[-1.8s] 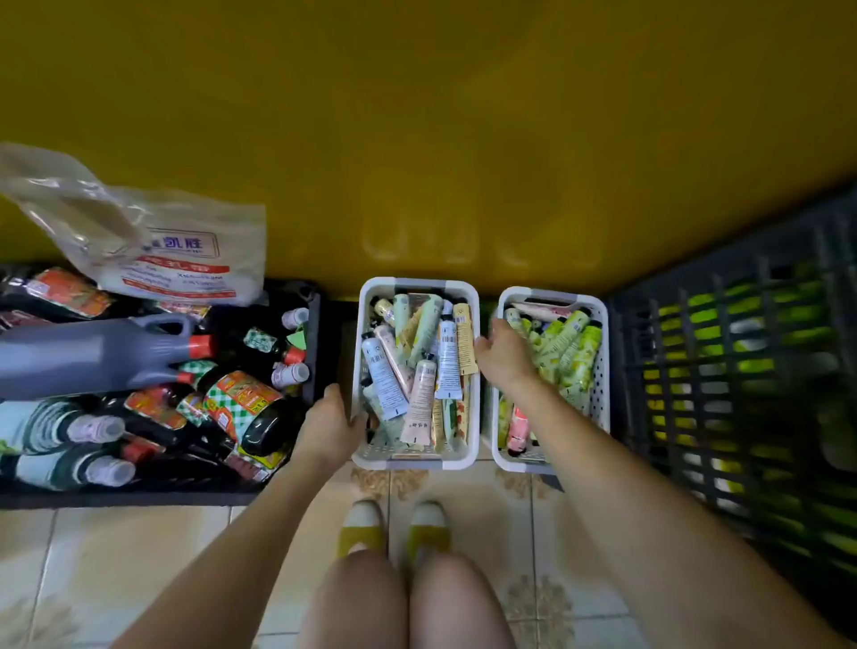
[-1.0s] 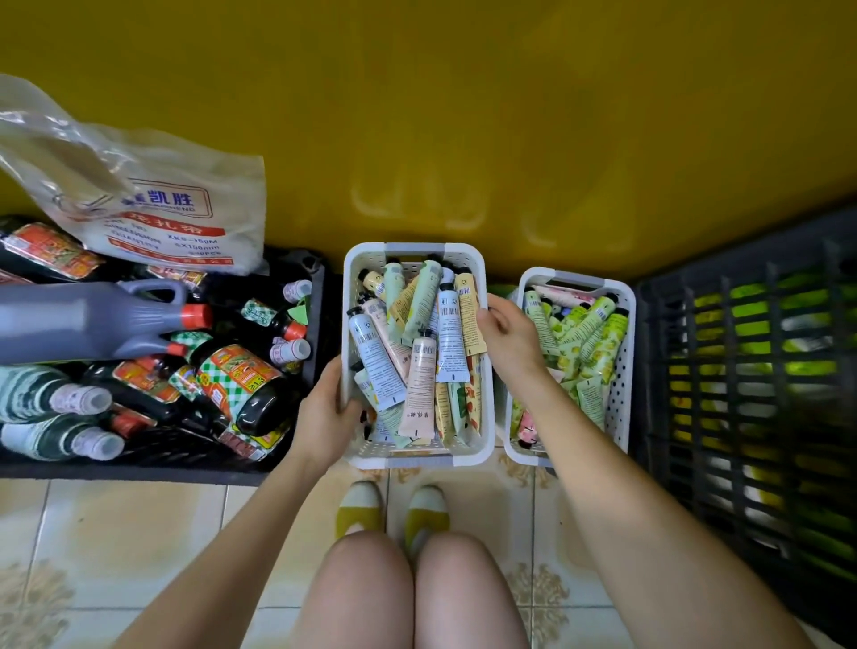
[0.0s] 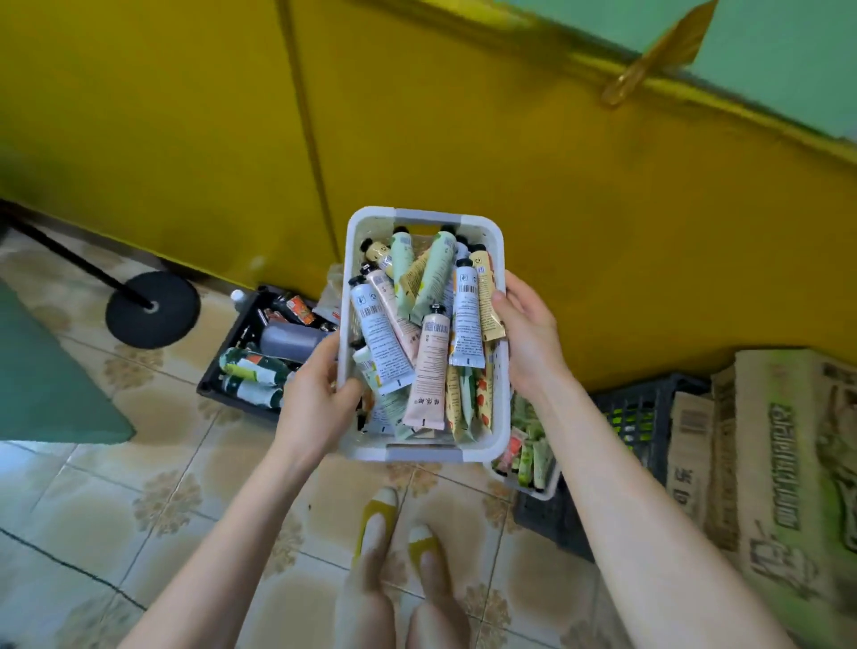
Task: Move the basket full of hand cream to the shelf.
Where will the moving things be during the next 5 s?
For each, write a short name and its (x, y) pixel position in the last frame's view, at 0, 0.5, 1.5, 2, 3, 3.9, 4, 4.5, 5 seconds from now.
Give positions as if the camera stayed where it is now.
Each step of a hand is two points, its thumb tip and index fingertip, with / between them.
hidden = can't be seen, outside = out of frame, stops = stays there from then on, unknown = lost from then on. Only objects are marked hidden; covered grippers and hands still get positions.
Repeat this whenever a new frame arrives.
white basket of pastel hand cream tubes: (424, 335) (333, 331) outside outside hidden hidden hidden hidden hidden
left hand: (351, 378)/(363, 330) (218, 532)/(197, 446) unknown
right hand: (492, 298)/(487, 274) (396, 295)/(375, 257) unknown

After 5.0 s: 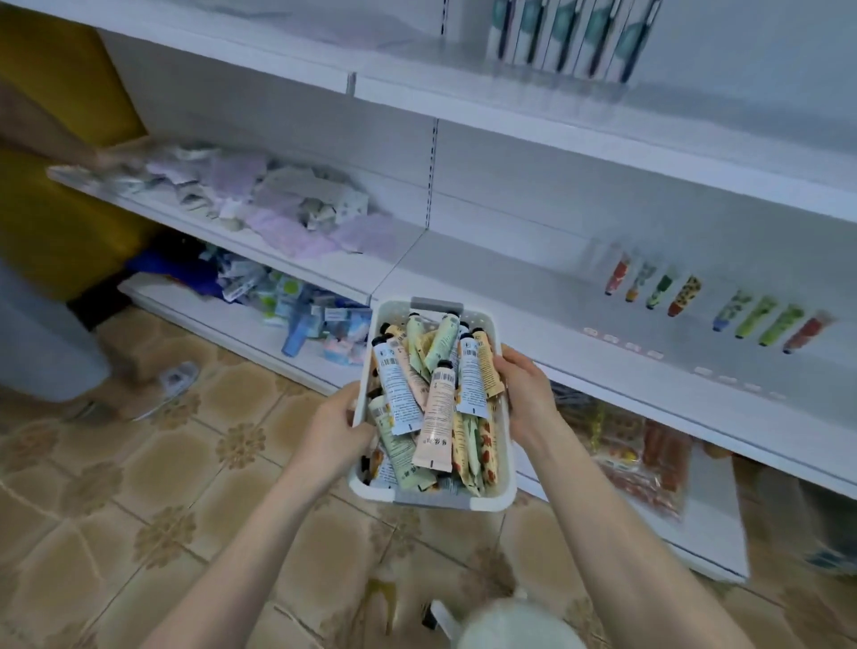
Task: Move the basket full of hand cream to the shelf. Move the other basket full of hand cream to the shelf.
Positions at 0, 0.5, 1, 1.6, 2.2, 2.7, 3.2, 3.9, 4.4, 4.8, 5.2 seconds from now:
white basket of pastel hand cream tubes: (433, 403) (461, 335) (511, 331) (528, 326) (534, 319) (528, 323) (528, 323) (528, 323) hidden hidden hidden
left hand: (363, 429)/(385, 385) (410, 272)/(419, 259) (471, 277)/(479, 268) (487, 290)/(498, 282) (498, 286)/(500, 283) (507, 285)/(506, 279) (499, 313)/(502, 309) outside unknown
right hand: (489, 363)/(486, 351) (493, 261)/(492, 255) (542, 277)/(541, 271) (555, 288)/(551, 281) (563, 281)/(556, 277) (556, 294)/(566, 291) (571, 324)/(584, 325) outside unknown

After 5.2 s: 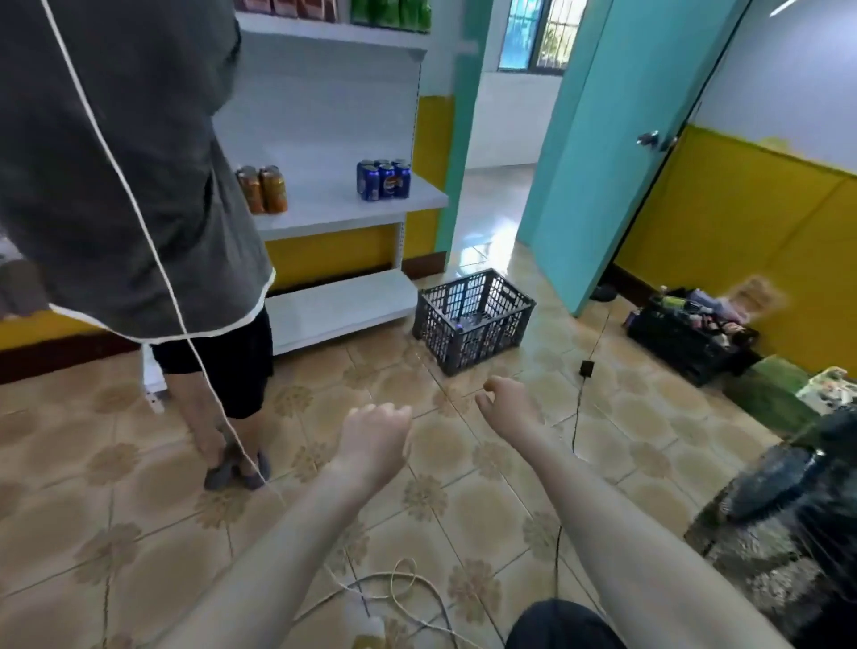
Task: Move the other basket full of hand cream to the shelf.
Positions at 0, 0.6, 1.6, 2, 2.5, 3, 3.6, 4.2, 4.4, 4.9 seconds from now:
left hand: (408, 417)/(401, 421) (551, 293)/(547, 296) (686, 216)/(683, 220) (739, 228)/(737, 231) (835, 242)/(829, 245) outside outside (833, 365)/(826, 364) (825, 376)/(817, 372) (822, 385)/(818, 381)
right hand: (483, 388)/(489, 393) (601, 302)/(604, 309) (736, 233)/(737, 242) (788, 247)/(788, 257) outside outside outside outside outside outside

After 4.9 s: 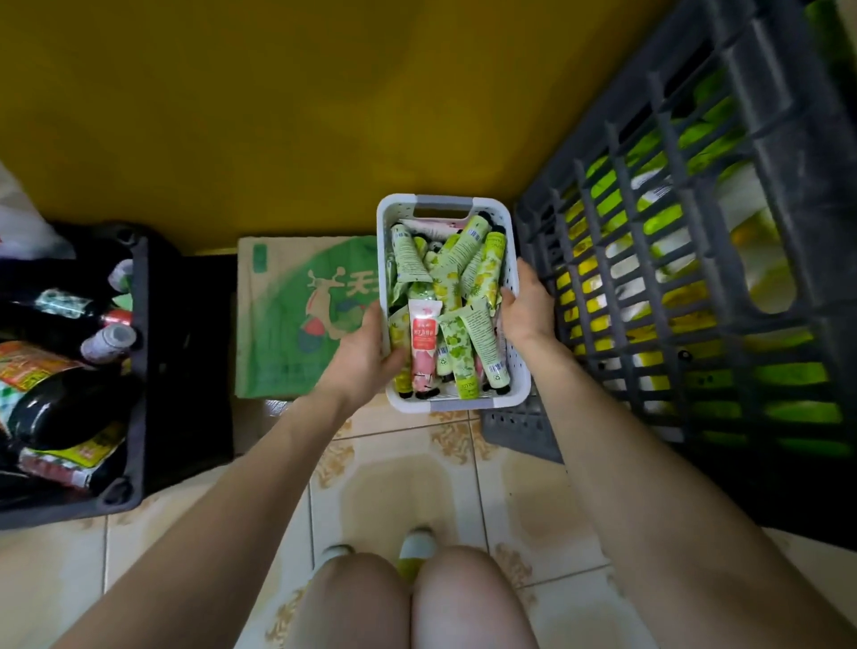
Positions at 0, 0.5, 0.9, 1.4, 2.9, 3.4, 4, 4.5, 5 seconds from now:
white basket of green hand cream tubes: (450, 302) (437, 316) (331, 277) hidden hidden hidden hidden hidden hidden
green and blue hand cream tube: (485, 343) (482, 363) (466, 393) hidden hidden hidden hidden hidden hidden
pair of pink and yellow-green hand cream tubes: (414, 349) (393, 373) (207, 459) hidden hidden hidden hidden hidden hidden
left hand: (406, 347)/(384, 311) (378, 375)/(370, 317) (98, 514)/(16, 282) unknown
right hand: (508, 285)/(521, 256) (505, 292)/(503, 265) (487, 186)/(472, 139) unknown

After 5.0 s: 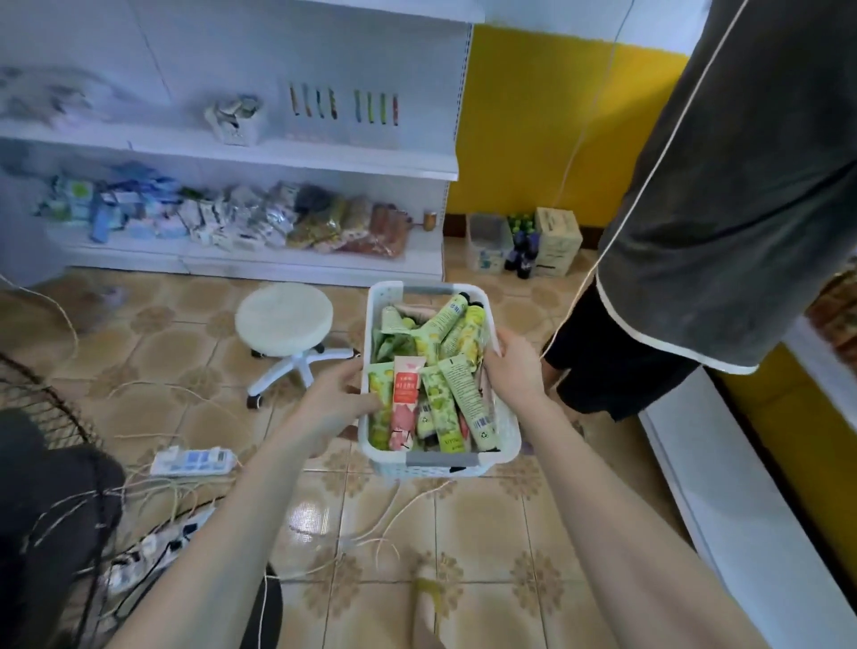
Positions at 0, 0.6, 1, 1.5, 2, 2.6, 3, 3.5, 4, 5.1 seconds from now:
white basket of green hand cream tubes: (438, 379) (408, 244) (352, 187) (345, 152) (373, 123) (403, 109) (421, 110) (429, 129) stops
green and blue hand cream tube: (469, 401) (435, 248) (370, 187) (358, 151) (385, 121) (414, 108) (432, 111) (439, 129) stops
pair of pink and yellow-green hand cream tubes: (392, 404) (379, 263) (324, 199) (319, 162) (350, 129) (384, 113) (404, 114) (414, 132) (412, 141) (418, 135)
left hand: (383, 402)/(389, 365) (371, 254)/(373, 227) (313, 186)/(317, 163) (308, 150)/(314, 134) (343, 118)/(347, 101) (378, 100)/(382, 93) (399, 98)/(403, 91) (410, 123)/(413, 115) (409, 133)/(410, 128) (423, 136)/(414, 129)
right hand: (488, 345)/(478, 349) (447, 213)/(439, 214) (383, 164)/(380, 167) (373, 130)/(369, 132) (399, 106)/(396, 111) (429, 96)/(429, 99) (445, 103)/(447, 105) (452, 121)/(450, 125) (447, 129)/(446, 132) (434, 127)/(439, 132)

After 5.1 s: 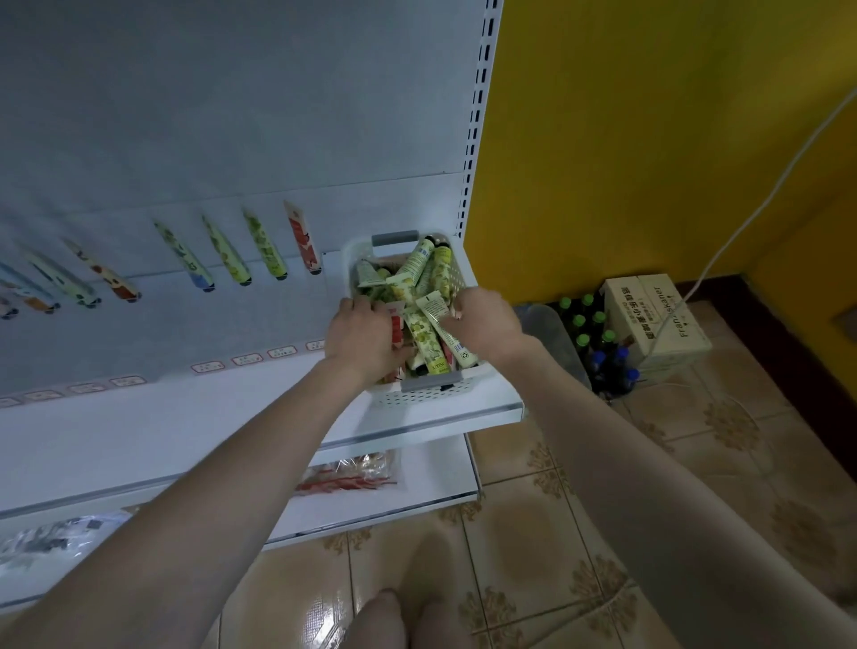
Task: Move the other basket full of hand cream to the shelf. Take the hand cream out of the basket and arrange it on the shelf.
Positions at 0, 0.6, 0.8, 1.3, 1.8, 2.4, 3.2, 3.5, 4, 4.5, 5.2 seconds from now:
green and blue hand cream tube: (446, 328) (439, 315) (444, 307) (443, 262) (397, 276) (201, 414) (168, 280) (160, 270) (170, 262) (174, 259) (112, 291)
pair of pink and yellow-green hand cream tubes: (396, 336) (402, 352) (402, 351) (401, 343) (308, 355) (105, 482) (90, 402) (114, 373) (108, 372) (107, 373) (77, 380)
left hand: (414, 344)/(378, 314) (407, 335)/(401, 318) (414, 335)/(399, 317) (414, 361)/(420, 330) (313, 342)/(298, 327) (98, 471)/(89, 439) (94, 391)/(76, 377) (111, 363)/(103, 348) (109, 361)/(100, 350) (107, 363)/(98, 349) (76, 368)/(67, 352)
right hand: (443, 315)/(459, 321) (446, 337)/(457, 326) (447, 328)/(459, 325) (431, 283)/(440, 277) (373, 293)/(394, 269) (180, 402)/(177, 408) (175, 278)/(184, 301) (164, 263)/(165, 284) (158, 247)/(164, 254) (174, 239)/(162, 258) (112, 287)/(110, 297)

